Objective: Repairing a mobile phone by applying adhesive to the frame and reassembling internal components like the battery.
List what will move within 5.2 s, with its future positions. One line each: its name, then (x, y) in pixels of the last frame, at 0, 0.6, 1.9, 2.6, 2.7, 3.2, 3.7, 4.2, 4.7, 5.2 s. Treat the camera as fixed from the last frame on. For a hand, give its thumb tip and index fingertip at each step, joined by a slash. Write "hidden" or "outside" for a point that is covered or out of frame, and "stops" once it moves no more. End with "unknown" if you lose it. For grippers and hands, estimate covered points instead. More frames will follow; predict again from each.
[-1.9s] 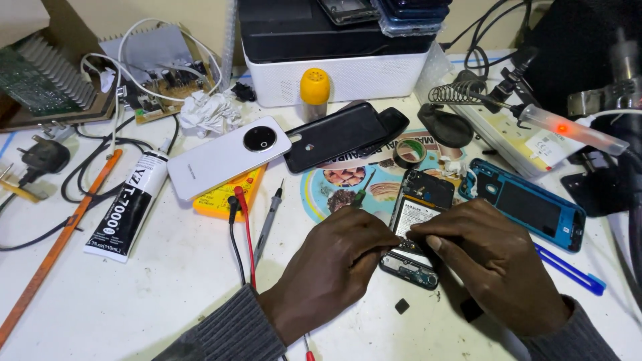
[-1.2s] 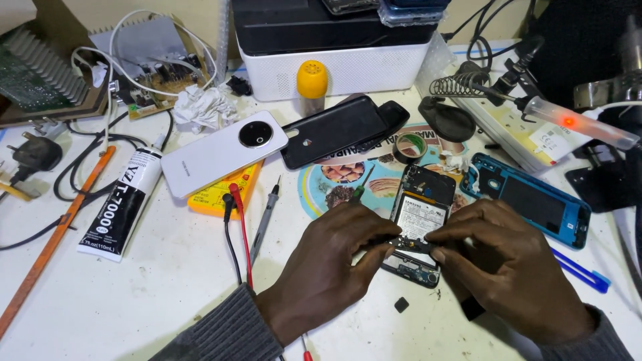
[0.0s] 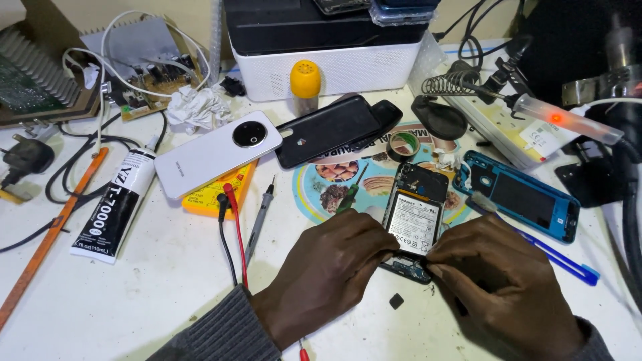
small black charging circuit board: (408, 256) (411, 253) (407, 260) (409, 257) (409, 257) (406, 256) (401, 252) (411, 241) stops
left hand: (385, 251)/(397, 247) (386, 245)/(389, 251) (386, 266)/(390, 259) (383, 254)/(391, 249) (382, 253)/(391, 250) (381, 251)/(384, 252) (383, 251)/(387, 250) (386, 242)/(390, 239) (390, 240)/(396, 229) (388, 240)/(394, 235)
right hand: (430, 266)/(430, 255) (419, 281)/(420, 257) (420, 279)/(427, 262) (419, 289)/(407, 239) (421, 288)/(406, 238) (427, 292)/(404, 241) (414, 310)/(394, 252) (432, 299)/(427, 253) (447, 265)/(441, 248) (423, 162)/(411, 146)

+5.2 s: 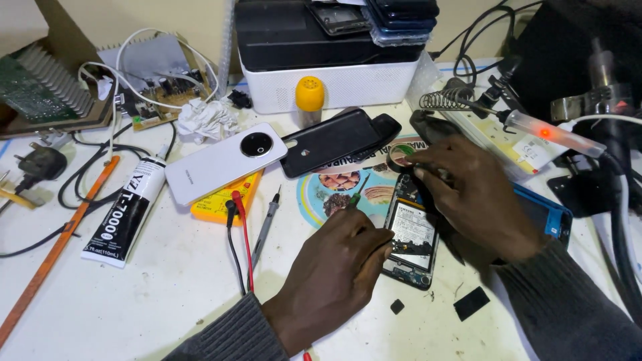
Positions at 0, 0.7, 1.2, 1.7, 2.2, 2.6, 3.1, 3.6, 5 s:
roll of black tape: (401, 157) (359, 200) (370, 208) (366, 227) (367, 228) (363, 222) (370, 223) (386, 239) hidden
left hand: (388, 248)/(393, 243) (361, 218)/(351, 179) (362, 221)/(365, 192) (359, 216)/(370, 201) (359, 213)/(374, 210) (351, 209)/(360, 192) (388, 245)/(378, 201) (422, 232)/(427, 206) (424, 143)/(425, 144)
right hand: (420, 174)/(409, 159) (382, 224)/(368, 208) (389, 213)/(378, 188) (389, 227)/(385, 218) (393, 232)/(396, 236) (385, 220)/(386, 213) (391, 217)/(392, 219) (425, 215)/(435, 210) (528, 79)/(537, 80)

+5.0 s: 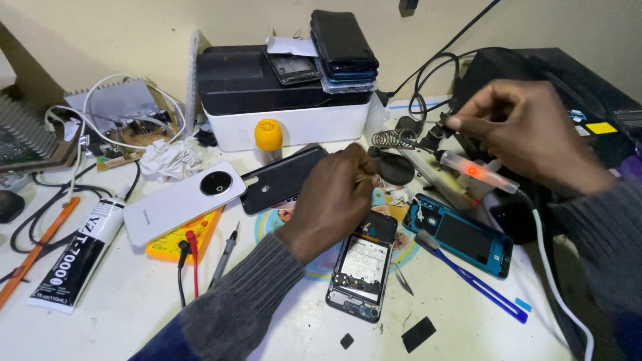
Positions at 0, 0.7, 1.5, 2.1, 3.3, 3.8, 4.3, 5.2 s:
piece of black tape: (444, 122) (367, 250) (349, 270) (351, 270) (397, 240) (441, 178) (436, 188) hidden
left hand: (370, 180)/(371, 182) (338, 275)/(341, 255) (331, 273)/(327, 284) (320, 269)/(330, 269) (395, 239)/(393, 249) (437, 172)/(428, 186) (431, 187)/(426, 198) (353, 338)/(351, 342)
right hand: (455, 124)/(462, 125) (379, 251)/(381, 246) (354, 265)/(364, 277) (359, 270)/(367, 271) (401, 242)/(401, 238) (451, 181)/(447, 176) (445, 190)/(442, 189) (416, 293)/(420, 296)

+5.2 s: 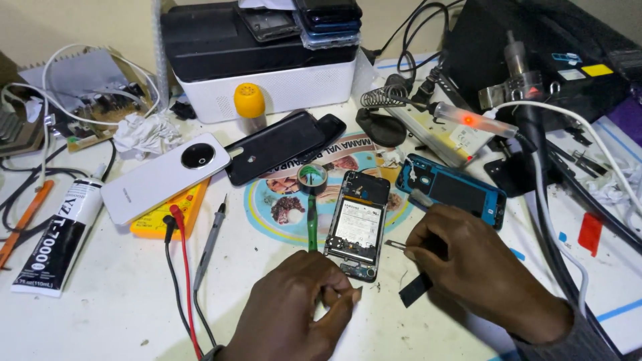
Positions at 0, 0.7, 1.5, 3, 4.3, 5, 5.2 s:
piece of black tape: hidden (337, 299) (329, 296) (323, 293) (328, 294) (330, 293) hidden
left hand: (349, 298)/(347, 303) (329, 296)/(323, 293) (311, 304)/(327, 296) (317, 311)/(319, 290) (313, 303)/(322, 286) (315, 306)/(321, 287) (328, 311)/(322, 293)
right hand: (410, 252)/(414, 255) (415, 258)/(412, 259) (417, 268)/(415, 254) (339, 294)/(324, 301) (373, 335)/(364, 317) (343, 290)/(357, 292) (345, 289)/(358, 293)

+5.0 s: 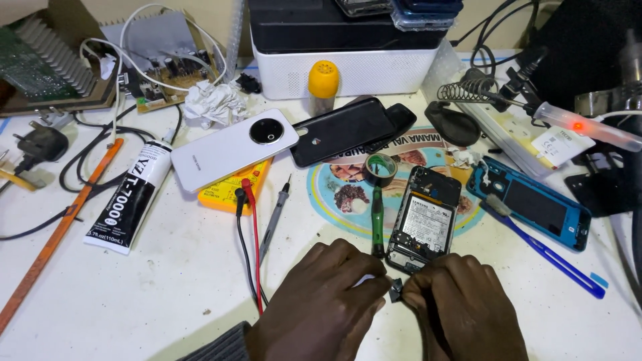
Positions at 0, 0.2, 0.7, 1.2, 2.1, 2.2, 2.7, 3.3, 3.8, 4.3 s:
small black charging circuit board: (417, 248) (417, 248) (417, 248) (417, 248) (406, 241) (404, 241) (399, 240) (399, 238) (400, 241) (410, 248)
piece of black tape: (396, 291) hidden hidden hidden (407, 236) (404, 235) hidden hidden hidden hidden
left hand: (386, 302)/(391, 283) (404, 310)/(393, 289) (393, 299)/(383, 303) (404, 268)/(407, 269) (401, 253)/(408, 216) (401, 253)/(408, 218) (398, 249)/(413, 214) (399, 244)/(416, 217) (399, 244)/(413, 224) (394, 246)/(415, 240)
right hand: (407, 289)/(421, 293) (409, 288)/(421, 294) (496, 272)/(489, 267) (463, 293)/(467, 258) (423, 249)/(418, 231) (425, 250)/(417, 233) (410, 256)/(413, 237) (406, 267)/(405, 239) (439, 274)/(409, 238) (440, 275)/(421, 242)

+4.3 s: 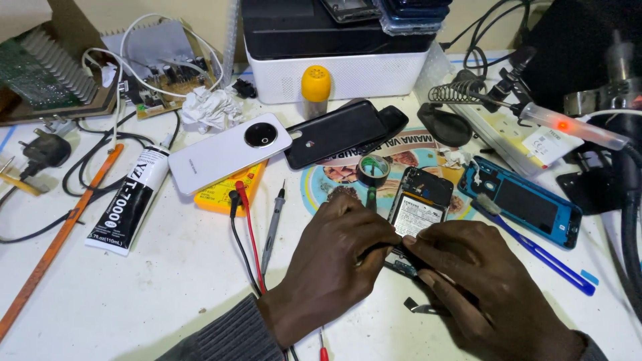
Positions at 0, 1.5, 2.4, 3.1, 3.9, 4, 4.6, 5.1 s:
small black charging circuit board: (401, 248) (411, 259) (406, 259) (406, 256) (406, 260) (408, 260) (407, 264) (403, 264)
left hand: (383, 245)/(404, 239) (403, 261)/(403, 245) (385, 250)/(391, 247) (383, 250)/(388, 245) (376, 253)/(388, 251) (375, 254)/(388, 252) (384, 262)/(393, 258) (383, 260)/(390, 257)
right hand: (428, 273)/(410, 241) (428, 267)/(426, 251) (411, 292)/(410, 273) (426, 282)/(432, 250) (423, 276)/(429, 268) (419, 279)/(428, 269) (414, 283)/(427, 274) (418, 285)/(420, 270)

